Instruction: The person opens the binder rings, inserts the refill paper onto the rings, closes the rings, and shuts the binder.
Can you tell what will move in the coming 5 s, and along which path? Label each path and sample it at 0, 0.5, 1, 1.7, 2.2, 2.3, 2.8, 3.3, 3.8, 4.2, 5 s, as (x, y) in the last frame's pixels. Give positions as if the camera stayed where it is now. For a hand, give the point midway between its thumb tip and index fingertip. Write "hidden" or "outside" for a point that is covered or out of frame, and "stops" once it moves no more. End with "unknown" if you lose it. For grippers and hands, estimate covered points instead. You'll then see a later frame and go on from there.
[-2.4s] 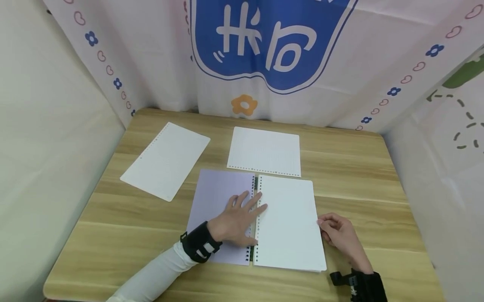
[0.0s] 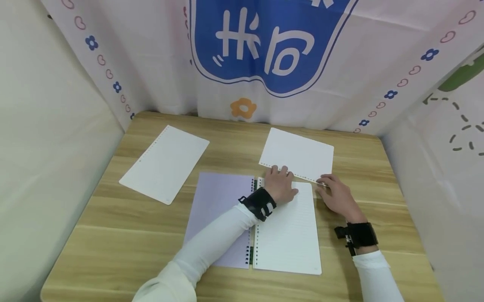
stack of white refill paper: (298, 155) (316, 162) (333, 173) (342, 185) (347, 193) (348, 194) (349, 199) (349, 206) (351, 209) stops
left hand: (287, 182) (298, 185) (305, 187) (311, 192) (314, 196) (315, 198) (323, 216) (323, 225) (323, 227) (324, 225) (322, 202)
right hand: (310, 184) (320, 195) (320, 207) (329, 195) (331, 204) (331, 206) (332, 210) (342, 212) (367, 209) (372, 216) (373, 218)

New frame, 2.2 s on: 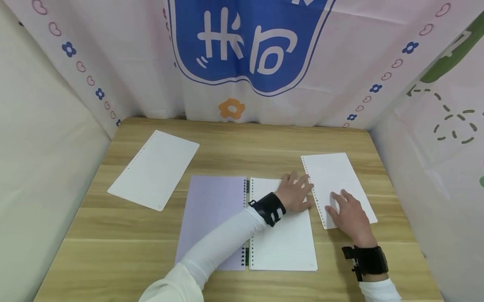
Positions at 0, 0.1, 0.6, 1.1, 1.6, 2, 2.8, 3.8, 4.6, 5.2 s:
stack of white refill paper: (337, 189) (338, 190) (340, 195) (340, 201) (342, 205) stops
white punched refill sheet: hidden hidden hidden hidden (341, 203) (343, 203) (346, 203) (327, 203) (302, 213) (288, 217)
left hand: (306, 193) (307, 195) (315, 213) (315, 221) (316, 223) (317, 222) (314, 199) (290, 194) (264, 201) (252, 200)
right hand: (323, 201) (323, 202) (324, 206) (334, 207) (358, 203) (363, 210) (364, 211) (349, 214) (319, 217) (304, 219)

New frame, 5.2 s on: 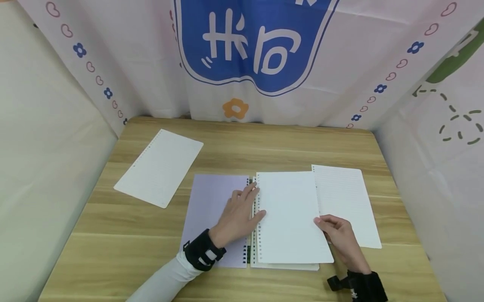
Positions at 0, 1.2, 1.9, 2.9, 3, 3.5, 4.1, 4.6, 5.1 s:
white punched refill sheet: (290, 216) (285, 220) (284, 222) stops
left hand: (255, 199) (254, 199) (253, 211) (250, 231) (251, 233) unknown
right hand: (306, 219) (302, 221) (302, 222) (304, 226) (303, 226) (303, 228) (303, 230) (316, 223) (353, 214)

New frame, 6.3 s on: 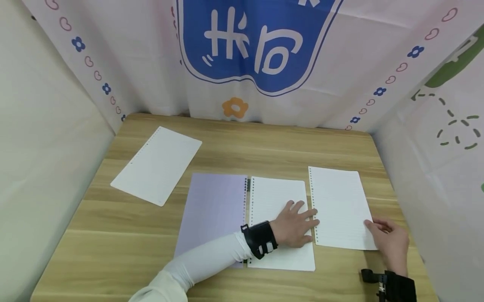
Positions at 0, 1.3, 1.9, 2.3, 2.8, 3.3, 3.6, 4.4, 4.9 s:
white punched refill sheet: (341, 207) (343, 207) (333, 200) (311, 204) (302, 211) (298, 212) (291, 217) (281, 221) (281, 222)
left hand: (309, 231) (307, 227) (294, 194) (276, 193) (266, 202) (255, 197) (250, 197) stops
right hand: (362, 219) (369, 220) (351, 217) (331, 221) (317, 224) (314, 224) (308, 228) (299, 229) (299, 230)

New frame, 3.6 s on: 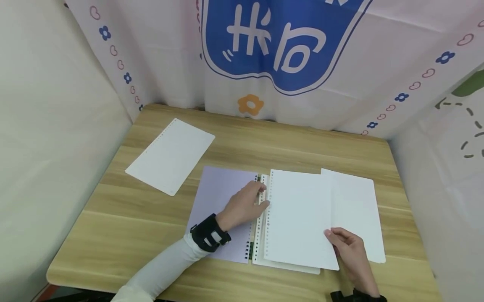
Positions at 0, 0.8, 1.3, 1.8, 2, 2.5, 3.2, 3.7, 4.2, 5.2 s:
white punched refill sheet: (301, 218) (291, 221) (290, 222) stops
left hand: (261, 194) (258, 198) (260, 197) (257, 214) (256, 220) (255, 225) (290, 216) (310, 239) (309, 240) (313, 242)
right hand: (317, 230) (308, 231) (308, 232) (308, 233) (308, 233) (324, 231) (360, 235) (362, 237) (361, 237) (367, 232)

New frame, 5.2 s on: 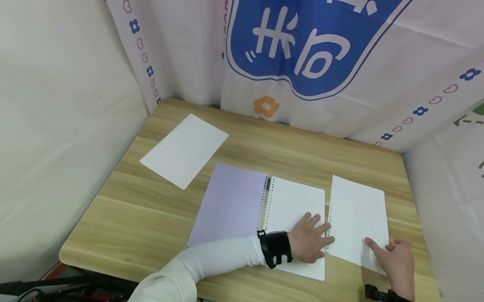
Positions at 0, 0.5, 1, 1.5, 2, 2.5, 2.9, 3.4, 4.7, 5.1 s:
white punched refill sheet: (358, 223) (358, 223) (358, 223) (362, 224) (362, 225) (368, 221) (360, 219) (329, 216) (296, 226) (296, 227)
left hand: (321, 247) (321, 248) (321, 248) (323, 246) (322, 246) (325, 238) (315, 213) (291, 202) (271, 202) (270, 204)
right hand: (376, 242) (374, 242) (378, 242) (385, 244) (387, 245) (386, 239) (376, 239) (347, 235) (315, 230) (314, 230)

